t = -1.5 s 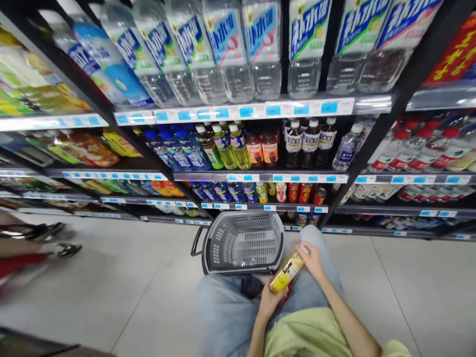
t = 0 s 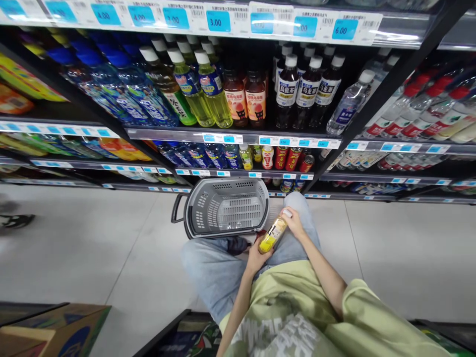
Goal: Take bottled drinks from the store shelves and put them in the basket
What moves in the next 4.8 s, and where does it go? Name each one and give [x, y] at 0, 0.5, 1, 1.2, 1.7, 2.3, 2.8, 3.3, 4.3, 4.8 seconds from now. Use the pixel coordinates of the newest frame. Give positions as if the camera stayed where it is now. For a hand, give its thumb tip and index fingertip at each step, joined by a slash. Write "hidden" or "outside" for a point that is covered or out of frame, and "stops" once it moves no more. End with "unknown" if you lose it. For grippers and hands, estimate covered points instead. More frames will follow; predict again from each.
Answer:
yellow-label juice bottle: [273, 234] [272, 232] [261, 215] [252, 216] [252, 220] stops
green and yellow label juice bottle: [246, 157] [246, 157] [246, 157] [246, 157] [246, 157] [246, 157] [246, 157] [243, 162] [268, 209] [284, 238]
left hand: [272, 250]/[267, 237] [252, 248]/[249, 238] [202, 239]/[189, 242] [200, 241]/[188, 243] [195, 242]/[187, 243] [195, 240]/[187, 241] [194, 236]/[192, 238] [195, 235]/[194, 239] unknown
right hand: [280, 214]/[281, 215] [279, 213]/[285, 217] [265, 207]/[271, 208] [251, 215]/[254, 213] [253, 220]/[255, 214] [252, 225]/[253, 220] [247, 164]/[256, 155] [236, 158]/[245, 154] unknown

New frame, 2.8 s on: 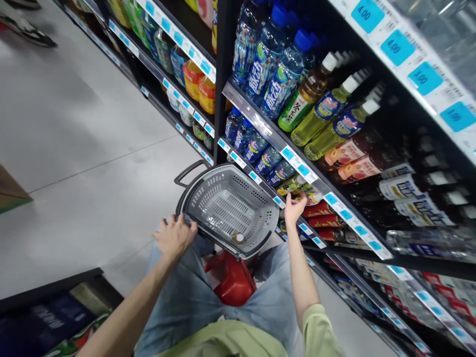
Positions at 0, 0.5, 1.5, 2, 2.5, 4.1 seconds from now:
green and yellow label juice bottle: [292, 185] [289, 190] [280, 257] [275, 304] [271, 293] [274, 295]
right hand: [289, 194]/[301, 192] [288, 184]/[297, 186] unknown

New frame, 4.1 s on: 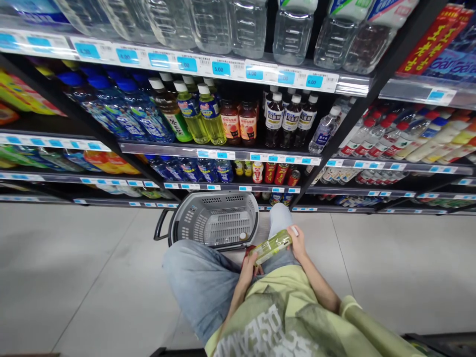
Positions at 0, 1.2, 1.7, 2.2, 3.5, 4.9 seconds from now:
green and yellow label juice bottle: [271, 247] [272, 250] [272, 252] [263, 247] [240, 226] [245, 231]
right hand: [286, 228]/[288, 233] [284, 231]/[286, 224] [286, 237]/[285, 226] [272, 237]/[275, 231] [244, 222]/[240, 223] [241, 200]/[239, 200]

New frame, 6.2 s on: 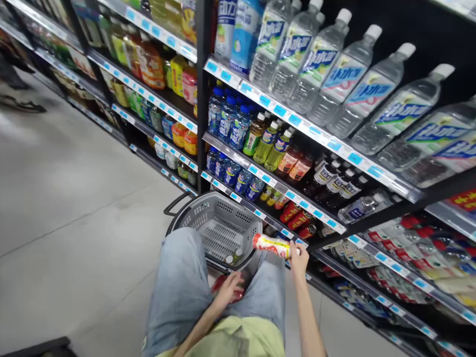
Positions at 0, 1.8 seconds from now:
red and white drink bottle: [275, 246] [260, 285]
right hand: [291, 241]/[294, 251] [283, 267]/[282, 271]

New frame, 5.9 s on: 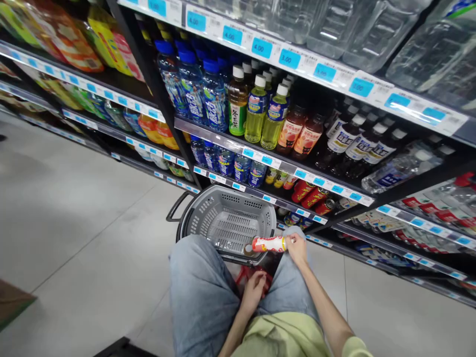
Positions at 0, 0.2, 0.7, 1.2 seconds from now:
red and white drink bottle: [271, 244] [267, 234] [260, 224] [257, 232]
right hand: [288, 235]/[288, 241] [280, 227]/[282, 232] [260, 224]/[260, 223] [260, 231]/[257, 233]

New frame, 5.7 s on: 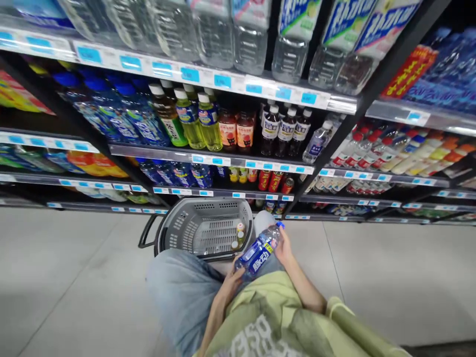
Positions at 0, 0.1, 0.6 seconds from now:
left hand: [243, 265]/[243, 256] [250, 283]/[248, 258] [256, 288]/[253, 257]

